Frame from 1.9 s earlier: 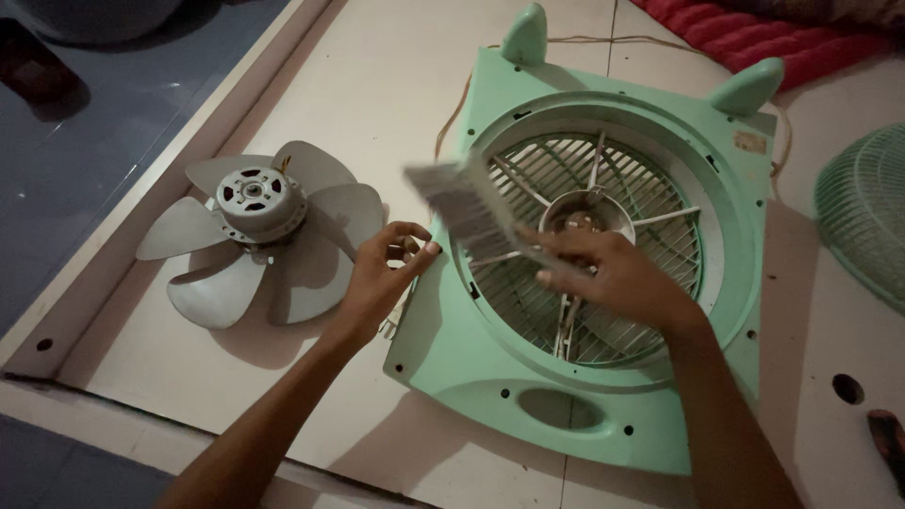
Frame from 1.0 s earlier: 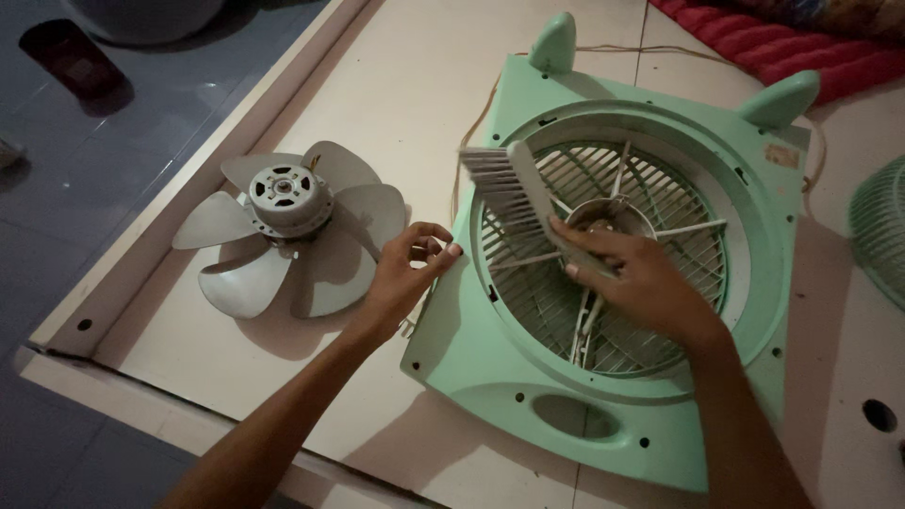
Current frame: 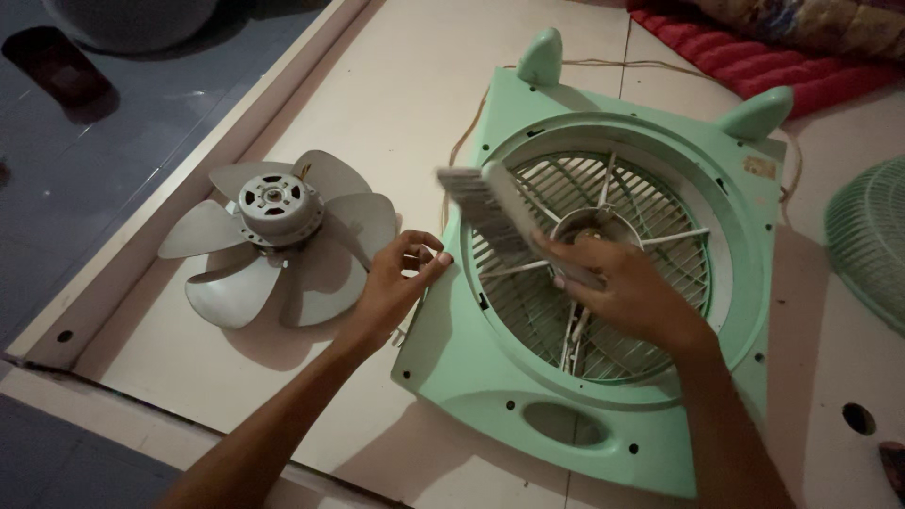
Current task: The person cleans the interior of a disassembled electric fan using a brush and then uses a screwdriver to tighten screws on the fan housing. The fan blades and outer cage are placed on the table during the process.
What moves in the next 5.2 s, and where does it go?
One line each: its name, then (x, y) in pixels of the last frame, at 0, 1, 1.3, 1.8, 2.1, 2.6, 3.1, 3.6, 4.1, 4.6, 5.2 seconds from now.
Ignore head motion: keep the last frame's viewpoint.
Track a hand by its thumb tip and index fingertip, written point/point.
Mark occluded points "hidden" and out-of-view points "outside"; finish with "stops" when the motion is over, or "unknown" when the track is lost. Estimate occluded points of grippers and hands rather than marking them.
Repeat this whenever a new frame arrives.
pale green hand brush with grey bristles: (520, 223) (517, 224) (506, 240) (624, 152) (637, 165) (605, 180) (535, 226) (471, 252) (475, 252) (510, 235) (496, 244)
left hand: (447, 259)/(441, 252) (447, 260)/(441, 252) (449, 260)/(441, 252) (449, 260)/(442, 253) (450, 261)/(442, 252) (449, 260)/(443, 253) (457, 272)/(451, 254) (471, 291)/(468, 275) (464, 279)/(461, 264) (455, 267)/(452, 263) (410, 233)/(401, 214)
right hand: (561, 289)/(540, 238) (560, 286)/(539, 237) (553, 300)/(530, 250) (620, 227)/(643, 157) (615, 217)/(623, 186) (607, 225)/(589, 223) (547, 273)/(549, 259) (483, 298)/(481, 282) (491, 297)/(485, 288) (541, 252)/(532, 272) (533, 283)/(532, 258)

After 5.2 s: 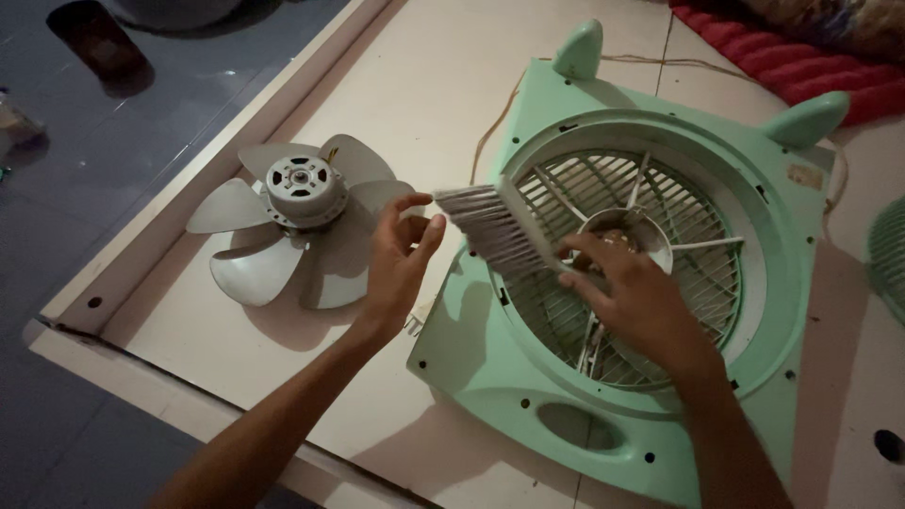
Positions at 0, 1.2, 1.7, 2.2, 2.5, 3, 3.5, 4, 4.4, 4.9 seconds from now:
pale green hand brush with grey bristles: (526, 238) (564, 187) (596, 156) (642, 178) (571, 248) (658, 298) (857, 358) (847, 418) (825, 419) (853, 432)
left hand: (439, 222)/(431, 203) (462, 260)/(468, 262) (460, 257)/(466, 259) (459, 254)/(466, 256) (461, 256)/(467, 259) (462, 259)/(471, 251) (546, 326)/(567, 302) outside/(828, 496) outside outside
right hand: (562, 280)/(563, 254) (608, 227)/(582, 176) (624, 173)/(606, 152) (673, 189)/(669, 187) (599, 255)/(589, 248) (707, 332)/(680, 295) (865, 425)/(895, 370) (853, 506)/(870, 425) (831, 475)/(859, 429) (863, 483)/(878, 451)

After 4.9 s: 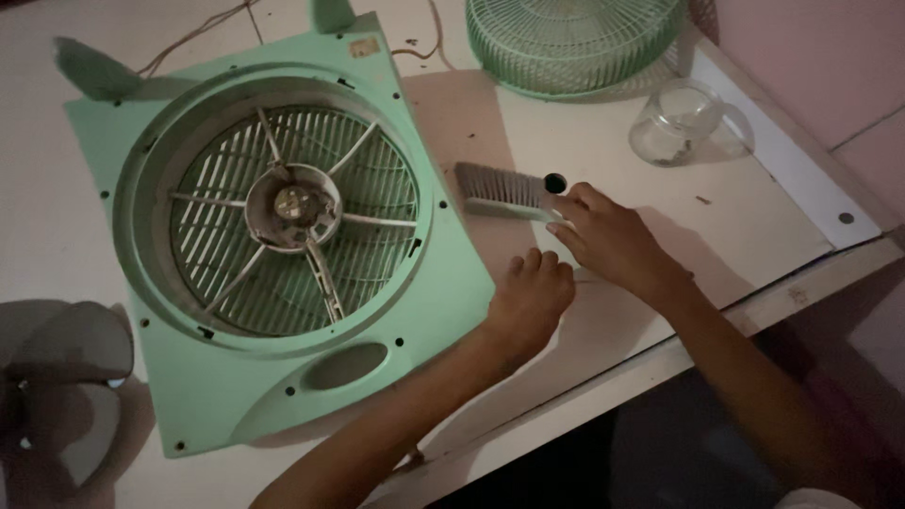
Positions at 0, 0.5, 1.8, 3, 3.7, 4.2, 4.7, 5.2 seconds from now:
long screwdriver with dark handle: (590, 271) (521, 267) (333, 336) (276, 389) (200, 437) (225, 429) (186, 459) (132, 501)
left hand: (541, 302)/(550, 287) (439, 223)/(443, 218) (249, 388)/(250, 370) (250, 386)/(254, 364) (259, 385)/(261, 366) (266, 388)/(264, 367) (262, 391)/(264, 371) (280, 389)/(273, 367)
right hand: (552, 231)/(549, 202) (541, 303)/(549, 309) (327, 332)/(342, 328) (283, 405)/(295, 382) (238, 418)/(266, 371) (269, 415)/(302, 379) (200, 464)/(216, 396) (196, 475)/(179, 437)

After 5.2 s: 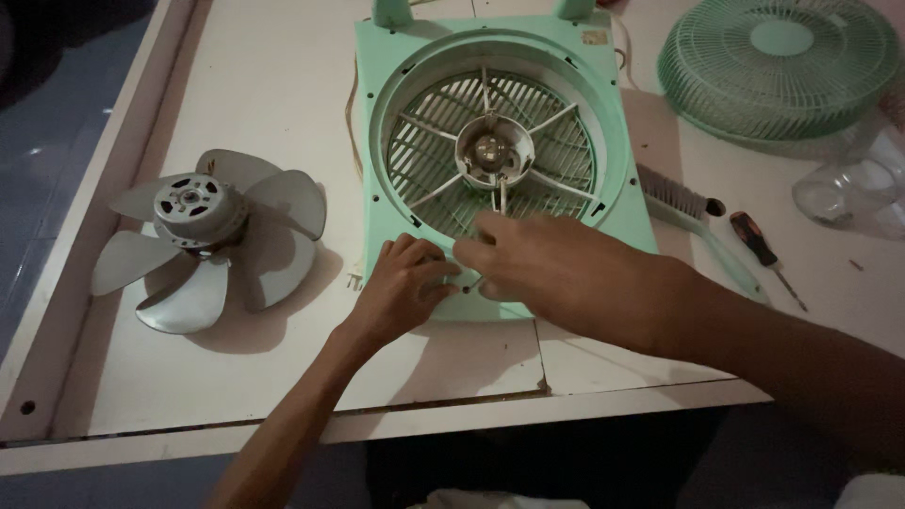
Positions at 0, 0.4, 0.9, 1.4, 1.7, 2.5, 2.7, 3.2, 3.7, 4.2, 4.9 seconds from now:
long screwdriver with dark handle: (482, 279) (476, 283) (480, 282) (482, 282) (485, 285) (493, 290) (493, 292) (494, 294) (494, 296) (497, 294) (501, 291)
left hand: (452, 295)/(455, 274) (450, 298)/(453, 277) (448, 298)/(452, 277) (441, 298)/(445, 274) (440, 338)/(431, 300) (453, 328)/(454, 315) stops
right hand: (478, 297)/(467, 268) (511, 301)/(485, 281) (477, 307)/(476, 276) (496, 299)/(476, 257) (503, 292)/(523, 272) (511, 294)/(504, 261) (505, 292)/(537, 267) (494, 287)/(519, 251) (492, 297)/(504, 252) (504, 301)/(523, 266) (514, 298)/(529, 270)

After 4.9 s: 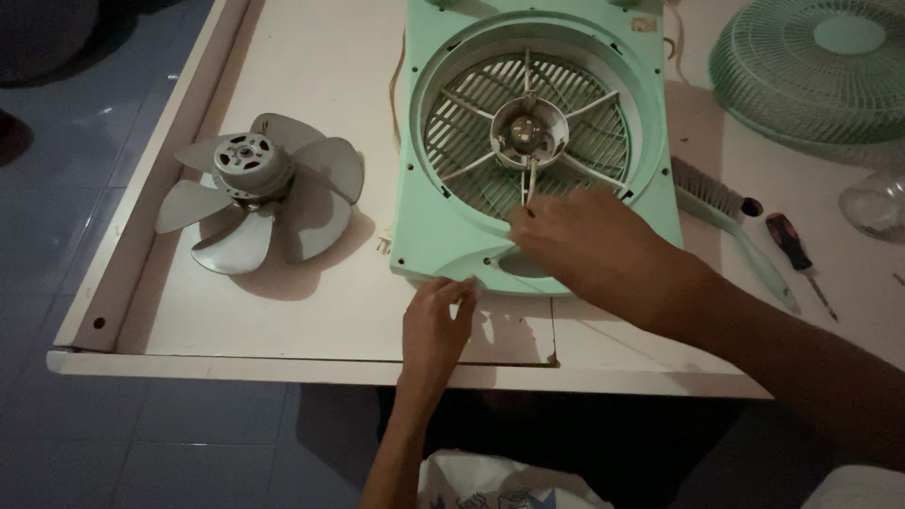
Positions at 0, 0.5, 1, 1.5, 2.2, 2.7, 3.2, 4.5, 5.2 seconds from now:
right hand: (527, 260)/(543, 235) (532, 259)/(512, 217) (555, 254)/(545, 231) (521, 264)/(511, 230) (511, 273)/(517, 248) (506, 269)/(520, 231) (508, 264)/(497, 225) (526, 266)/(544, 242) (541, 245)/(514, 208)

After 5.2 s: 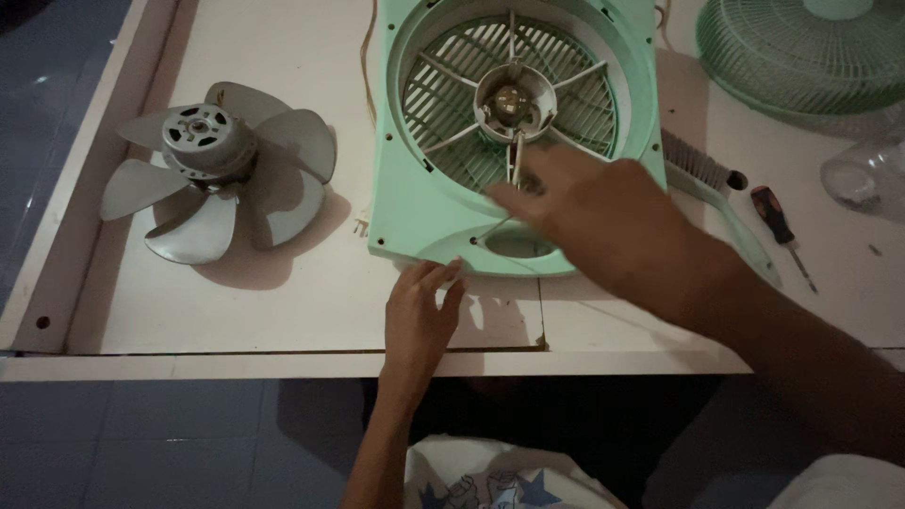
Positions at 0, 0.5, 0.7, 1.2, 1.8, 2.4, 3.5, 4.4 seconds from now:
long screwdriver with dark handle: (509, 219) (666, 201) (690, 204) (678, 214) (637, 216) (612, 216) (608, 225) (611, 216)
left hand: (462, 281)/(458, 260) (466, 284)/(462, 261) (489, 288)/(491, 264) (537, 278)/(545, 261) (540, 279)/(547, 255) (537, 276)/(546, 259) (544, 271)/(551, 250) (582, 237)/(587, 234)
right hand: (533, 228)/(504, 188) (675, 213)/(681, 192) (706, 202)/(716, 193) (681, 203)/(693, 199) (625, 225)/(635, 210) (602, 211)/(690, 221) (627, 227)/(625, 215) (627, 214)/(639, 194)

